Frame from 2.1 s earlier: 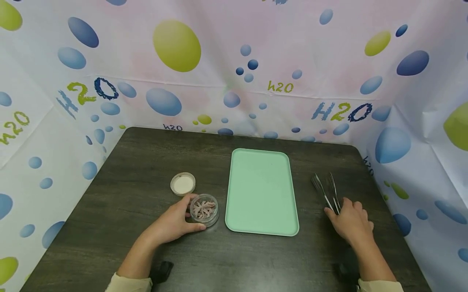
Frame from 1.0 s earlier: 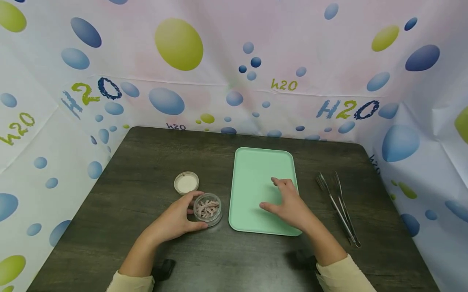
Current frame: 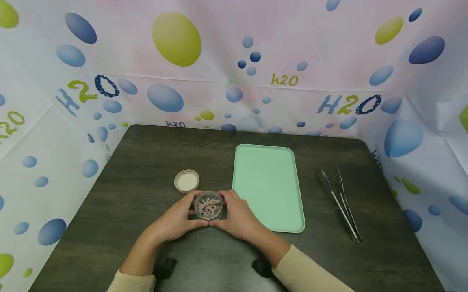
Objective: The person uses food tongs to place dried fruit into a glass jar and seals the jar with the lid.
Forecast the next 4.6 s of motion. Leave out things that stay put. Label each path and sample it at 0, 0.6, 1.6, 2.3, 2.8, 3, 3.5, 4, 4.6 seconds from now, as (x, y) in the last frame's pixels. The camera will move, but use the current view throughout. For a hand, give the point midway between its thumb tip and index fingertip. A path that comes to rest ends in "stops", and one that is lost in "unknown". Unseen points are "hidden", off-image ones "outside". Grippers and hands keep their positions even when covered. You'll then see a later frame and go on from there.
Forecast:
clear glass jar of dried fruit: (208, 207) (208, 207) (210, 209) (210, 209) (209, 209) (210, 209) (212, 204) (217, 200) (221, 200)
round cream jar lid: (186, 181) (186, 181) (186, 181) (187, 182) (186, 184) (185, 184) (187, 189) (189, 191) (203, 196)
left hand: (206, 208) (206, 209) (187, 185) (187, 184) (185, 185) (184, 185) (185, 190) (187, 190) (200, 193)
right hand: (212, 209) (211, 208) (212, 211) (210, 211) (210, 211) (209, 211) (212, 205) (216, 202) (222, 202)

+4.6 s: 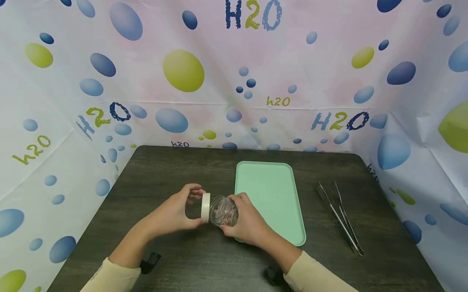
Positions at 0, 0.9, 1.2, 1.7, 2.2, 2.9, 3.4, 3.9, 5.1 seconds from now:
clear glass jar of dried fruit: (223, 211) (229, 215) (228, 216) (229, 219) (228, 220) (228, 219) (229, 220) (228, 221) (209, 202)
round cream jar lid: (205, 208) (216, 211) (216, 212) (216, 215) (215, 215) (215, 214) (215, 216) (215, 217) (207, 192)
left hand: (203, 204) (215, 207) (216, 210) (217, 213) (215, 208) (217, 212) (216, 218) (215, 216) (205, 199)
right hand: (223, 213) (223, 216) (224, 217) (224, 219) (222, 221) (222, 220) (222, 221) (221, 220) (211, 198)

